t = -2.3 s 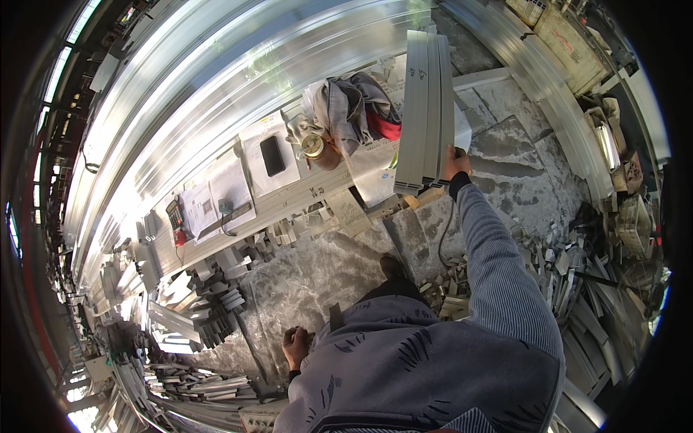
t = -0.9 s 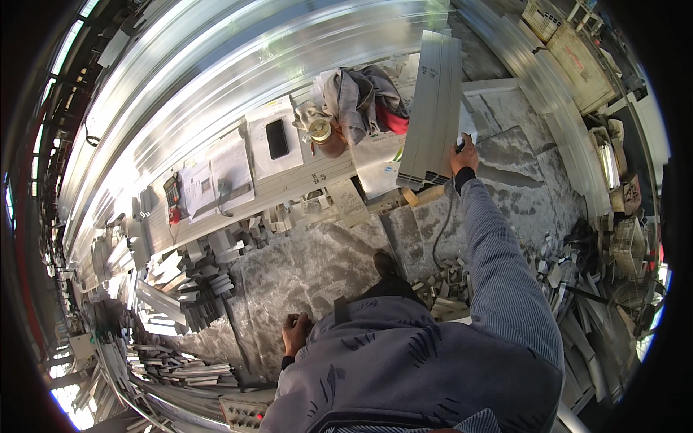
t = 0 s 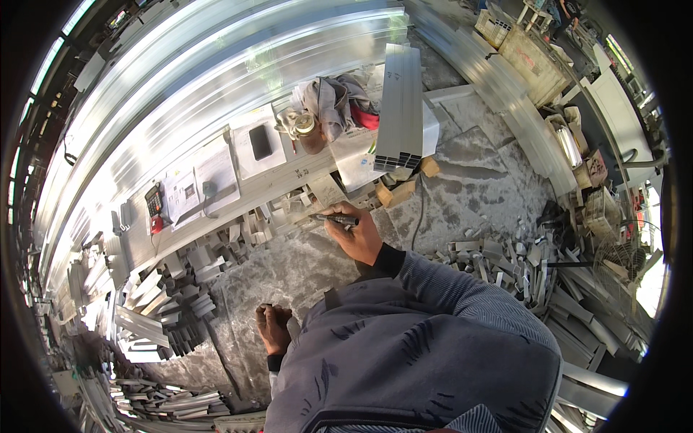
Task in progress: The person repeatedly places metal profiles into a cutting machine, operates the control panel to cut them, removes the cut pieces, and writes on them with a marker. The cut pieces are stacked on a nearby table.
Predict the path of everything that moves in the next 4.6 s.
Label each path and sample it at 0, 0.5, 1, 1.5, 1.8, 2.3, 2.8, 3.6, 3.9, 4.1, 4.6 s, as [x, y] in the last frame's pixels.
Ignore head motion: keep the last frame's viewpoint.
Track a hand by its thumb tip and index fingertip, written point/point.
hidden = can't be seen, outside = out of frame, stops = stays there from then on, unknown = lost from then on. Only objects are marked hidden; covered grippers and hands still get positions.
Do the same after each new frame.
black marker pen: [338, 219] [303, 288] [292, 299] [294, 285] [304, 265] [289, 235] [259, 194] [236, 178] hidden hidden hidden
black marker cap: hidden [261, 305] [269, 313] [276, 308] [287, 289] hidden hidden hidden hidden hidden hidden
left hand: [268, 306]/[270, 307] [264, 314]/[263, 299] [272, 318]/[273, 306] [286, 303]/[277, 300] [300, 285]/[294, 281] [294, 249]/[295, 251] [261, 199]/[260, 208] [253, 183]/[249, 189] [355, 163]/[355, 168] [369, 152]/[368, 163] [397, 167]/[397, 172]
right hand: [327, 225]/[327, 218] [298, 293]/[291, 285] [287, 302]/[283, 300] [291, 277]/[295, 287] [297, 263]/[307, 267] [332, 234]/[330, 232] [402, 214]/[401, 214] [441, 206]/[441, 204] [418, 163]/[424, 159] [410, 152]/[411, 157] [435, 156]/[429, 153]

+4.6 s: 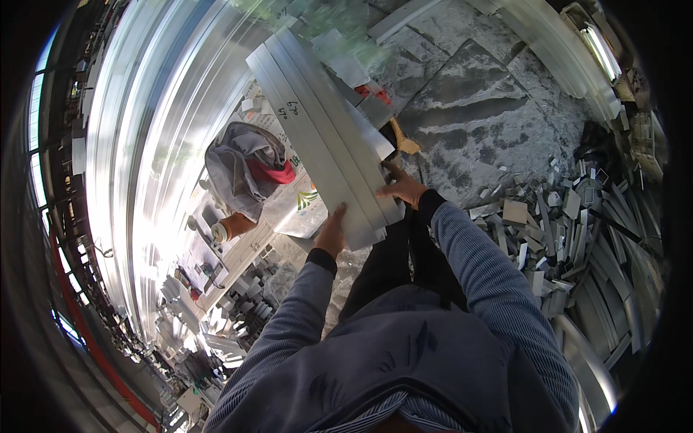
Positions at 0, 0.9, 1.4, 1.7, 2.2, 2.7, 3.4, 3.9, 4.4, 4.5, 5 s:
bundle of cut aluminium profiles: [323, 135] [321, 123] [413, 55] [454, 14] outside outside outside stops
left hand: [340, 209]/[348, 202] [298, 170]/[331, 165] [368, 101]/[400, 109] [411, 28]/[437, 48] outside outside outside outside/[423, 2] outside/[424, 2] stops
right hand: [376, 193]/[382, 164] [368, 160]/[379, 133] [460, 95]/[441, 88] [490, 37]/[476, 47] outside outside outside [469, 7]/[472, 9] outside stops

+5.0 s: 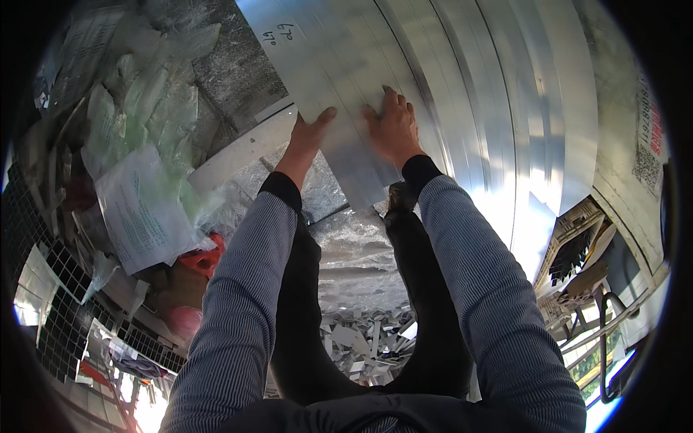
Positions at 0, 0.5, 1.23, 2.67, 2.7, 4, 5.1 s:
bundle of cut aluminium profiles: [334, 89] [324, 63] [324, 63] [324, 63] [324, 63] hidden hidden
glass jar of brown tea: [146, 377] [146, 377] [146, 377] [146, 377] [146, 377] [147, 375] [190, 420]
round metal jar lid: hidden hidden hidden [140, 378] [140, 378] [138, 376] [189, 423]
left hand: [336, 107]/[318, 97] [294, 254]/[292, 250] [214, 316]/[209, 293] [299, 368]/[295, 359] [300, 368]/[297, 360] [275, 397]/[278, 390] [194, 415]/[187, 415]
right hand: [365, 113]/[389, 87] [443, 263]/[453, 247] [436, 332]/[428, 319] [362, 332]/[365, 321] [351, 334]/[353, 323] [141, 355]/[125, 353] [197, 412]/[184, 417]

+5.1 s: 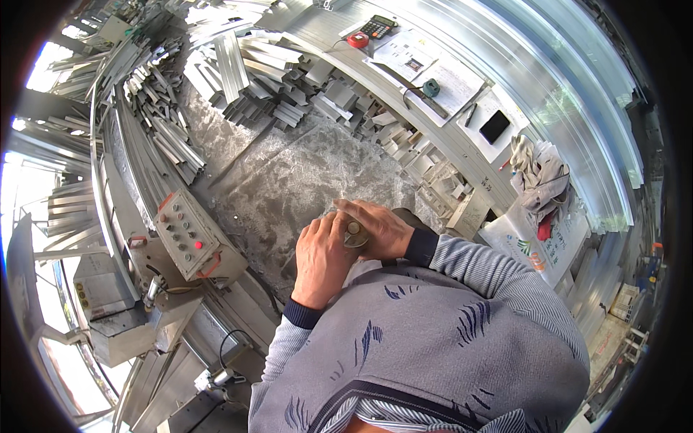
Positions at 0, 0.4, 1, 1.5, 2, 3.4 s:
glass jar of brown tea: [360, 235] [299, 179] [292, 127] [276, 130] [270, 133] [305, 112]
round metal jar lid: [352, 232] [285, 167] [272, 110] [246, 111] [241, 115] [248, 110]
left hand: [356, 245]/[348, 215] [294, 193]/[278, 159] [284, 133]/[268, 109] [266, 137]/[269, 108] [257, 141]/[264, 110] [269, 132]/[252, 101]
right hand: [352, 249]/[336, 198] [300, 204]/[278, 149] [293, 146]/[289, 119] [278, 152]/[284, 125] [275, 152]/[276, 122] [301, 135]/[306, 103]

